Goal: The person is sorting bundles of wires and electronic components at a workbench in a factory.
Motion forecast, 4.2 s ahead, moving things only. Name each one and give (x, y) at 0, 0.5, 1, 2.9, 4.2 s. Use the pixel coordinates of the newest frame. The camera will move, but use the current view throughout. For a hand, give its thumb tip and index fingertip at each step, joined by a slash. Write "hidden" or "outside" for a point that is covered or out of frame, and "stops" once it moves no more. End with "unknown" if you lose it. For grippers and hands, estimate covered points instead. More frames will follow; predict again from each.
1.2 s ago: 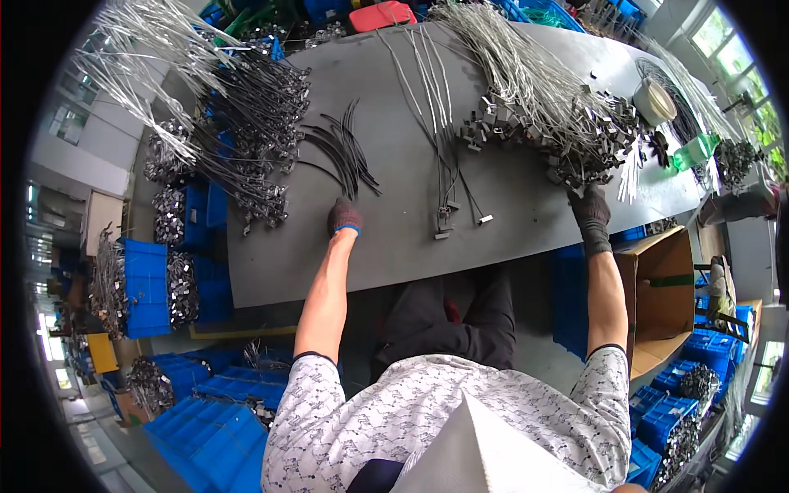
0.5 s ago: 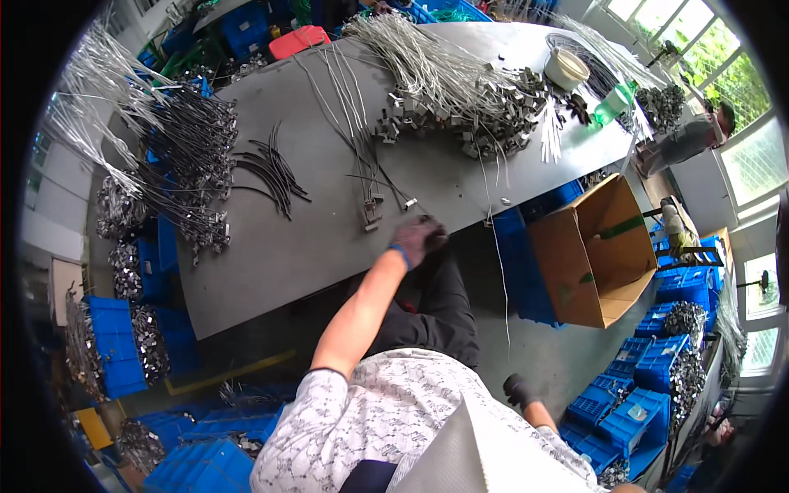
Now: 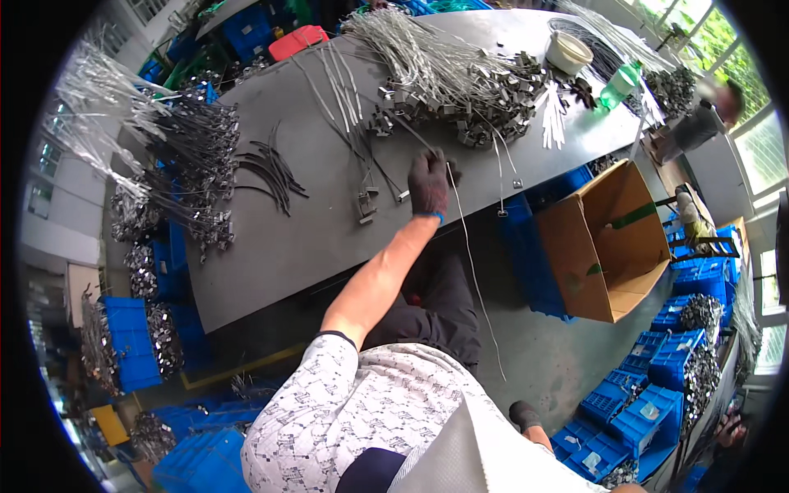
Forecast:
silver wire with metal end piece: (476, 281) (460, 272) (435, 231) (371, 122) hidden
thin black sleeve tube: (408, 128) (326, 99) (408, 170) (386, 159) hidden
silver wire with metal end piece: hidden hidden hidden (530, 264) (491, 224)
thin black sleeve tube: hidden hidden hidden (295, 171) (344, 139)
left hand: (443, 156)/(445, 158) (385, 142)/(390, 144) (429, 224)/(429, 227) (296, 210)/(295, 211) (381, 154)/(383, 154)
right hand: (513, 411)/(512, 411) (516, 387)/(514, 383) (447, 239)/(450, 228) (516, 414)/(516, 412) (509, 378)/(509, 378)

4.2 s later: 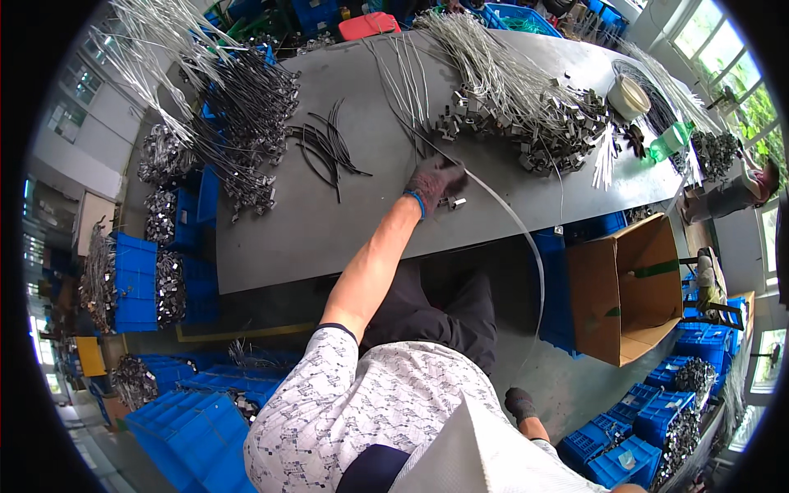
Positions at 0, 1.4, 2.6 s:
silver wire with metal end piece: (534, 249) (406, 129) hidden
thin black sleeve tube: (418, 134) (429, 171) hidden
left hand: (451, 157)/(452, 158) (436, 187)/(441, 195) (511, 240)/(511, 241)
right hand: (510, 400)/(510, 400) (465, 187)/(465, 184) (502, 394)/(502, 395)

